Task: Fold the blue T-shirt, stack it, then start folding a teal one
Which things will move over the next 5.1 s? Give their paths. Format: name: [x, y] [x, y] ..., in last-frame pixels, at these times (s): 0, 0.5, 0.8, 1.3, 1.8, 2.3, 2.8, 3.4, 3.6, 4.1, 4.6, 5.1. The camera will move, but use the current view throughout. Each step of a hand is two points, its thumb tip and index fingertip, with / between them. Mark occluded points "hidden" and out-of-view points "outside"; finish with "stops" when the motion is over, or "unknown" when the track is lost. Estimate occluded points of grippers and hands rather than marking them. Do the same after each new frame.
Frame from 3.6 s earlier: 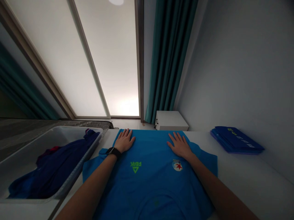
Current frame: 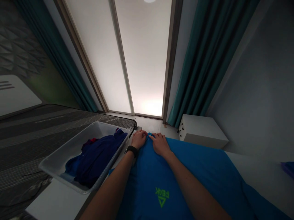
teal T-shirt: [184, 188] [184, 188] [184, 188] [184, 187] [184, 187] [183, 187] [184, 188] [184, 188] [184, 188] [184, 189] [186, 194] [184, 194]
left hand: [144, 135]/[147, 135] [146, 132]/[147, 133] [151, 133]/[149, 135] [149, 132]/[149, 132] [144, 132]/[146, 130] [147, 132]/[146, 133] stops
right hand: [154, 141]/[149, 136] [154, 141]/[150, 136] [156, 139]/[152, 135] [158, 138]/[155, 134] [157, 138]/[155, 136] [157, 139]/[155, 137] [156, 140]/[154, 135] [154, 140]/[156, 134] [155, 139]/[157, 133] [155, 140]/[156, 134] [160, 141]/[161, 134] [200, 150]/[200, 143]

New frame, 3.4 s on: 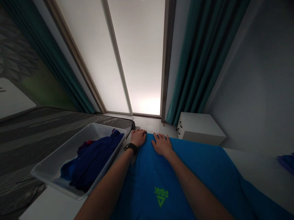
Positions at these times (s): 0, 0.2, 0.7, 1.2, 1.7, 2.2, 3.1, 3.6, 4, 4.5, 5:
teal T-shirt: [183, 187] [183, 187] [183, 187] [185, 192] [183, 193] [183, 193] [184, 192] [184, 191] [182, 190] stops
left hand: [145, 134]/[147, 134] [143, 132]/[146, 133] [145, 134]/[147, 133] [146, 132]/[146, 133] [144, 133]/[146, 133] [145, 132]/[147, 132] [146, 133]/[146, 133] [143, 132]/[145, 130] [189, 146]/[191, 139] [222, 153]/[223, 153] [217, 149]/[222, 147]
right hand: [152, 140]/[154, 133] [153, 139]/[155, 133] [153, 139]/[154, 133] [158, 141]/[159, 134] [198, 148]/[198, 140] [226, 148]/[218, 143] [226, 148]/[221, 147] [226, 148]/[221, 146] [225, 149]/[221, 146] [233, 150]/[228, 150] [225, 148]/[222, 148]

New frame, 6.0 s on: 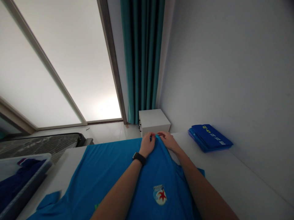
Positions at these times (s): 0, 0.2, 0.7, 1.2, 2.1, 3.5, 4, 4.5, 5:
left hand: [153, 137]/[156, 136] [153, 137]/[156, 134] [156, 141]/[159, 138] [156, 141]/[160, 136] [160, 143]/[162, 139] [158, 142]/[158, 137] stops
right hand: [161, 136]/[157, 134] [158, 137]/[160, 137] [162, 139]/[160, 138] [160, 137]/[160, 136] [166, 134]/[165, 136] [166, 134]/[163, 131] [161, 136]/[159, 133] [167, 141]/[164, 136] [171, 151]/[168, 143]

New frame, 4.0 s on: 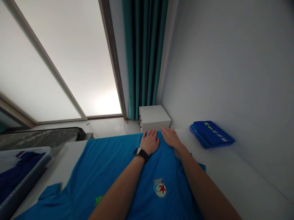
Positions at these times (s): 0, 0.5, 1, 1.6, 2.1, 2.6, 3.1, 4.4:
teal T-shirt: [130, 185] [130, 186] [130, 186] [130, 185] [130, 188] [131, 187] [130, 189] [129, 193]
left hand: [159, 138]/[158, 131] [160, 139]/[159, 131] [160, 139]/[159, 131] [160, 139]/[160, 132] [170, 147]/[170, 138] [172, 150]/[172, 142] [156, 159]/[155, 146] [80, 179]/[79, 164]
right hand: [162, 132]/[160, 129] [168, 137]/[165, 132] [172, 147]/[169, 139] unknown

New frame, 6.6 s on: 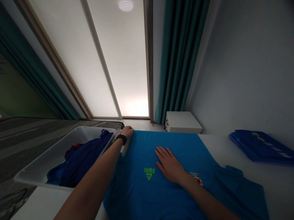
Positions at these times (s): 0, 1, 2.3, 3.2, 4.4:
left hand: [134, 130]/[133, 131] [136, 129]/[134, 127] [135, 139]/[135, 132] [132, 158]/[131, 148] [139, 135]/[139, 130]
right hand: [155, 162]/[155, 150] [155, 162]/[154, 150] [155, 164]/[154, 151] [157, 165]/[156, 151] [165, 151]/[168, 141]

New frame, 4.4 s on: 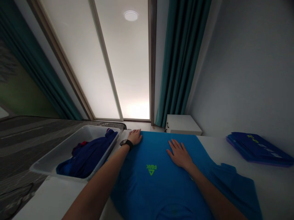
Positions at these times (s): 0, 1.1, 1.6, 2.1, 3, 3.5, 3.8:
teal T-shirt: [168, 170] [169, 174] [169, 176] [170, 176] [172, 177] [172, 179] [172, 181]
left hand: [142, 135]/[142, 130] [164, 171]/[163, 156] [171, 187]/[168, 167] [172, 192]/[169, 172] [170, 215]/[170, 194] outside/[168, 196] outside
right hand: [166, 149]/[169, 141] [170, 168]/[172, 155] [170, 174]/[173, 157] [174, 197]/[177, 173] [176, 211]/[178, 184] [184, 218]/[182, 189] outside/[188, 219]

